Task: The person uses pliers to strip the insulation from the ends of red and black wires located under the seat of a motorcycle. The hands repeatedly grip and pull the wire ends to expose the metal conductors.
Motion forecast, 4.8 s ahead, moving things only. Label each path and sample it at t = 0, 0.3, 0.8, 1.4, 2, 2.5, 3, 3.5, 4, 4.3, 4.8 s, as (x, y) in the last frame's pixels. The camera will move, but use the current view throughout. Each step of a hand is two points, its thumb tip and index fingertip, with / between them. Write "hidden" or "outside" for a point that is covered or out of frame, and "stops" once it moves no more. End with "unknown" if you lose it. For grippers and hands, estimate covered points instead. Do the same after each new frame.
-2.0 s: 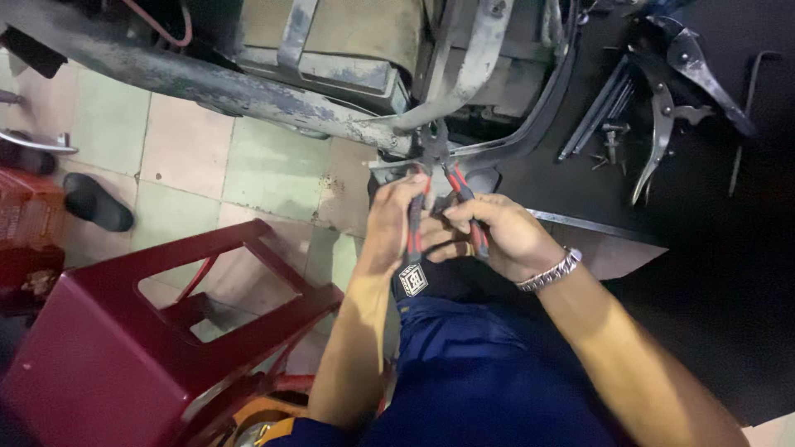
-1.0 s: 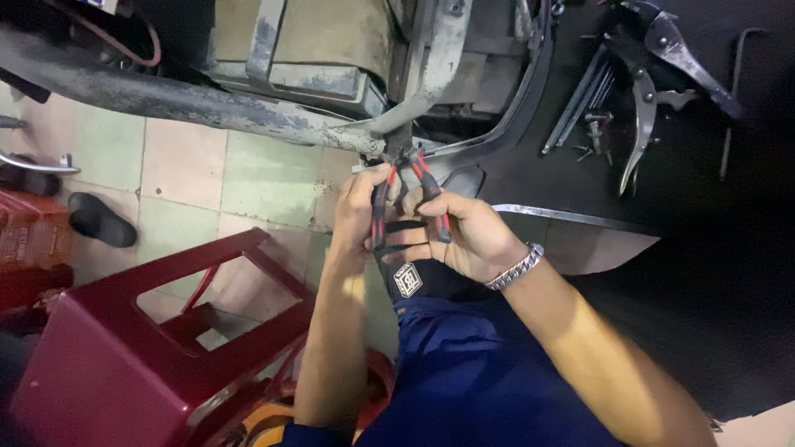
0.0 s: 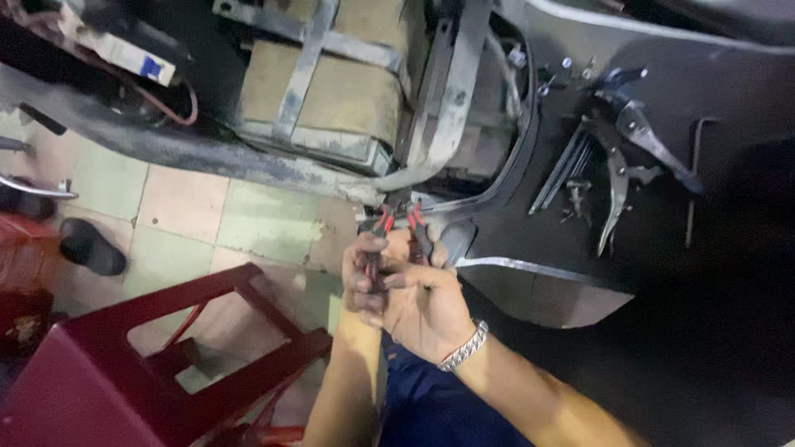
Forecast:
pliers with red and black handles: (399, 231) (442, 205) (463, 147) (455, 185) (447, 224) (405, 227) (405, 225) (406, 226) (409, 225) (429, 223) (453, 200)
left hand: (372, 273)/(432, 242) (467, 237)/(463, 197) (481, 138)/(488, 115) (475, 192)/(481, 169) (430, 230)/(440, 231) (384, 224)/(396, 232) (383, 222)/(398, 232) (383, 219)/(398, 226) (384, 221)/(397, 231) (414, 218)/(437, 220) (451, 206)/(465, 208)
right hand: (399, 278)/(374, 252) (486, 221)/(461, 228) (518, 190)/(497, 73) (495, 80)/(449, 39) (470, 235)/(448, 247) (414, 245)/(397, 248) (420, 243)/(398, 247) (417, 247)/(396, 250) (426, 256)/(387, 265) (468, 242)/(435, 264) (498, 211)/(465, 235)

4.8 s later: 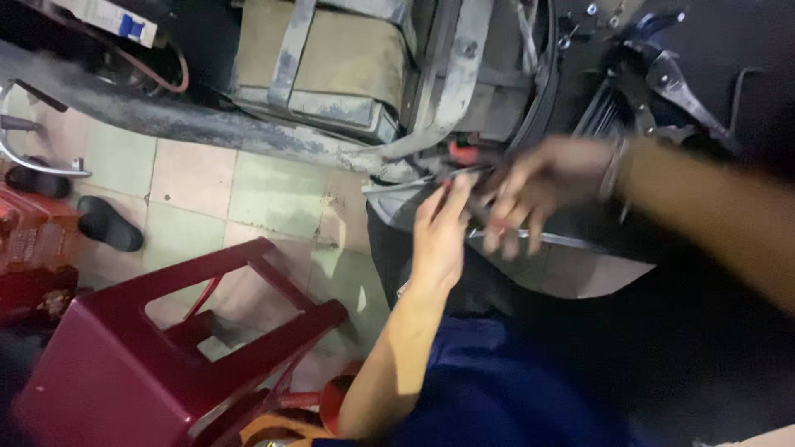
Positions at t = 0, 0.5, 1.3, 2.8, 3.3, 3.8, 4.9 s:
pliers with red and black handles: (462, 173) (418, 209) (412, 200) (467, 269) (448, 222) (422, 207) (463, 182)
left hand: (460, 179)/(475, 182) (408, 204)/(416, 223) (404, 193)/(400, 212) (457, 282)/(459, 290) (431, 235)/(444, 245) (398, 201)/(412, 219) (454, 190)/(473, 193)
right hand: (510, 183)/(475, 210) (417, 250)/(410, 247) (405, 239)/(380, 235) (449, 111)/(408, 131) (466, 225)/(455, 231) (439, 214)/(451, 246) (518, 201)/(494, 240)

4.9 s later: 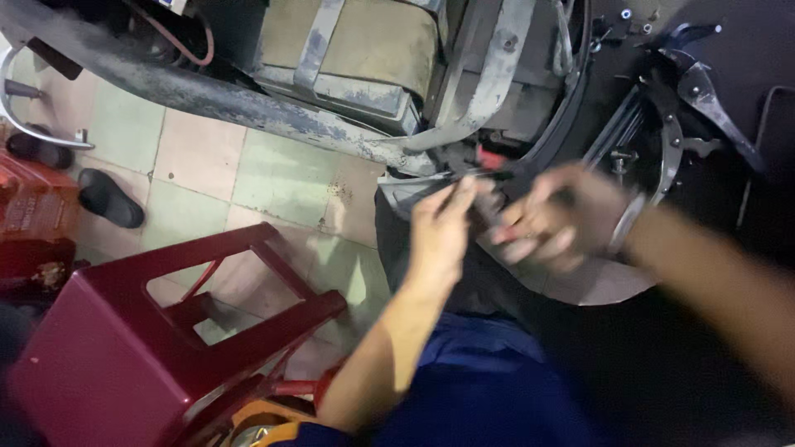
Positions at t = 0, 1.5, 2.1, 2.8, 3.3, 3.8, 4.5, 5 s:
pliers with red and black handles: (478, 176) (422, 199) (424, 195) (425, 194) (425, 193) (425, 192) (491, 172) (503, 159)
left hand: (468, 184)/(486, 188) (409, 186)/(413, 203) (411, 179)/(418, 200) (412, 173)/(418, 194) (415, 175)/(418, 192) (414, 170)/(418, 193) (493, 184)/(501, 169) (512, 168)/(527, 164)
right hand: (535, 199)/(507, 237) (420, 261)/(388, 237) (429, 259)/(389, 244) (427, 258)/(379, 229) (433, 267)/(379, 235) (433, 257)/(387, 230) (548, 193)/(525, 210) (540, 181)/(530, 214)

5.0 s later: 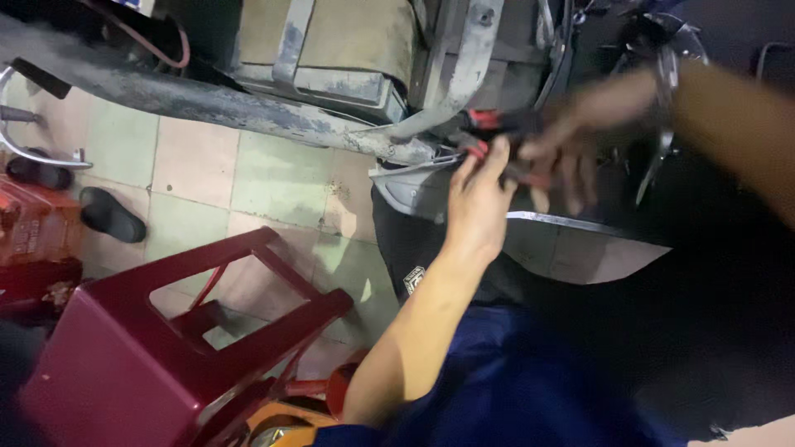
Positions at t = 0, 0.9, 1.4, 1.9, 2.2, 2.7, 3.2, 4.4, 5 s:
pliers with red and black handles: (487, 137) (482, 231) (480, 232) (481, 238) (450, 221) (415, 186) (401, 173) (450, 166) (440, 173)
left hand: (497, 145)/(512, 140) (485, 246)/(494, 250) (485, 245)/(493, 251) (483, 249)/(492, 255) (450, 234)/(463, 241) (390, 189)/(398, 183) (378, 170)/(371, 171) (425, 200)/(457, 145) (431, 210)/(420, 160)
right hand: (524, 154)/(519, 190) (432, 126)/(428, 107) (436, 127)/(433, 111) (423, 131)/(415, 121) (465, 219)/(472, 212) (424, 204)/(408, 203) (412, 183)/(394, 191) (486, 159)/(457, 180) (465, 195)/(426, 200)

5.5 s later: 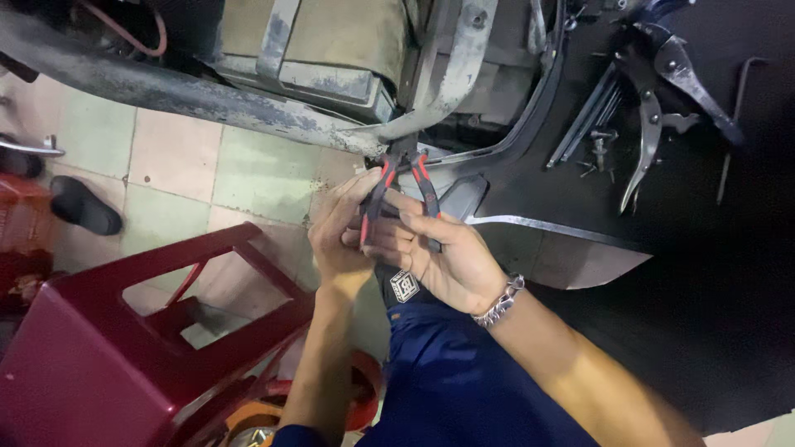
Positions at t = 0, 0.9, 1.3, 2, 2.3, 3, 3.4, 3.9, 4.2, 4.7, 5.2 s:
pliers with red and black handles: (402, 174) (486, 133) (480, 144) (409, 180) (408, 178) (412, 181) (463, 129) (412, 179) (420, 176) (444, 164) (401, 186)
left hand: (382, 214)/(373, 173) (472, 159)/(478, 84) (484, 150)/(488, 80) (396, 219)/(390, 187) (393, 215)/(391, 183) (388, 212)/(390, 188) (460, 151)/(472, 145) (390, 190)/(409, 186) (411, 192)/(427, 186) (433, 187)/(446, 172) (382, 202)/(401, 198)
right hand: (409, 213)/(376, 195) (512, 102)/(496, 140) (507, 111)/(500, 142) (435, 230)/(398, 202) (430, 229)/(393, 198) (423, 214)/(390, 200) (498, 110)/(471, 151) (421, 217)/(389, 212) (437, 211)/(414, 219) (479, 188)/(444, 195) (405, 227)/(381, 212)

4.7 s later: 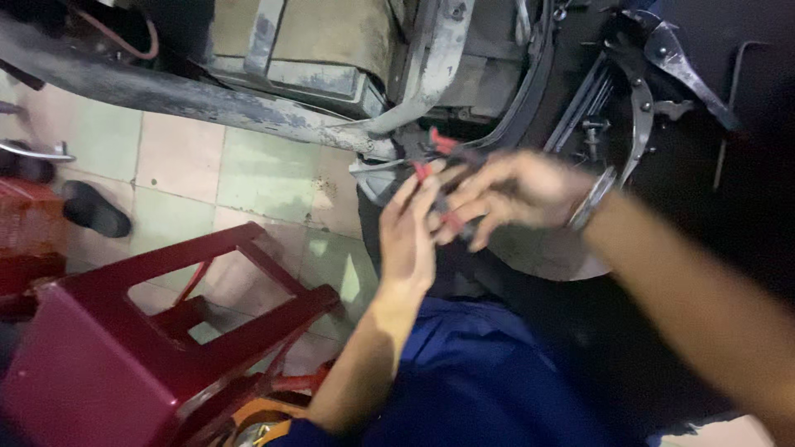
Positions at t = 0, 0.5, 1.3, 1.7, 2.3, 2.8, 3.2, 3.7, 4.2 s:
pliers with red and black handles: (436, 161) (394, 185) (403, 184) (384, 185) (449, 169) (395, 180) (459, 148) (382, 175) (449, 145)
left hand: (427, 185)/(440, 169) (377, 201)/(396, 197) (388, 195)/(408, 195) (358, 194)/(373, 201) (444, 180)/(452, 172) (370, 184)/(380, 199) (460, 160)/(468, 162) (351, 177)/(363, 189) (454, 163)/(470, 167)
right hand: (471, 184)/(438, 192) (399, 225)/(375, 211) (410, 223)/(381, 208) (368, 227)/(341, 199) (474, 183)/(450, 209) (389, 218)/(363, 202) (495, 158)/(480, 185) (368, 210)/(347, 201) (479, 145)/(471, 177)

